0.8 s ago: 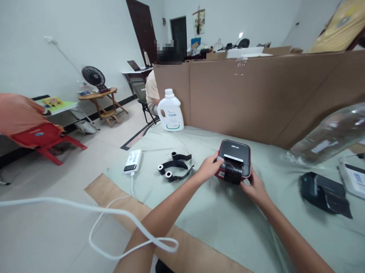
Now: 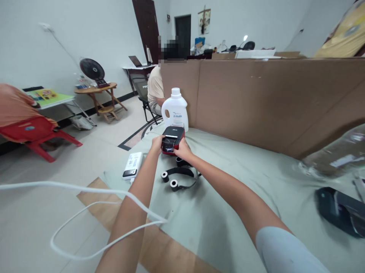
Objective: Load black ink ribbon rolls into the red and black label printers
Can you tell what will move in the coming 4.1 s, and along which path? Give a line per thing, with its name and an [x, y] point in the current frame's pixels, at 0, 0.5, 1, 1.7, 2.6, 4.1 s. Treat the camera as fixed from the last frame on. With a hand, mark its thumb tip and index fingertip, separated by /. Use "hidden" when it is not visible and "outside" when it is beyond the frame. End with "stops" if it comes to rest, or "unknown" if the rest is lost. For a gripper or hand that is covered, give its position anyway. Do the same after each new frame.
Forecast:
small black label printer: [341, 210] [341, 210] [333, 205] [245, 181] stops
left hand: [167, 135]/[165, 136] [167, 137]/[165, 138] [212, 163]/[215, 160] [238, 221]/[242, 210] [229, 181]/[236, 173] [226, 180]/[234, 173]
right hand: [172, 149]/[176, 137] [279, 184]/[285, 173] [307, 194]/[331, 189] [235, 179]/[250, 167] [261, 182]/[254, 174] [260, 181]/[257, 172]

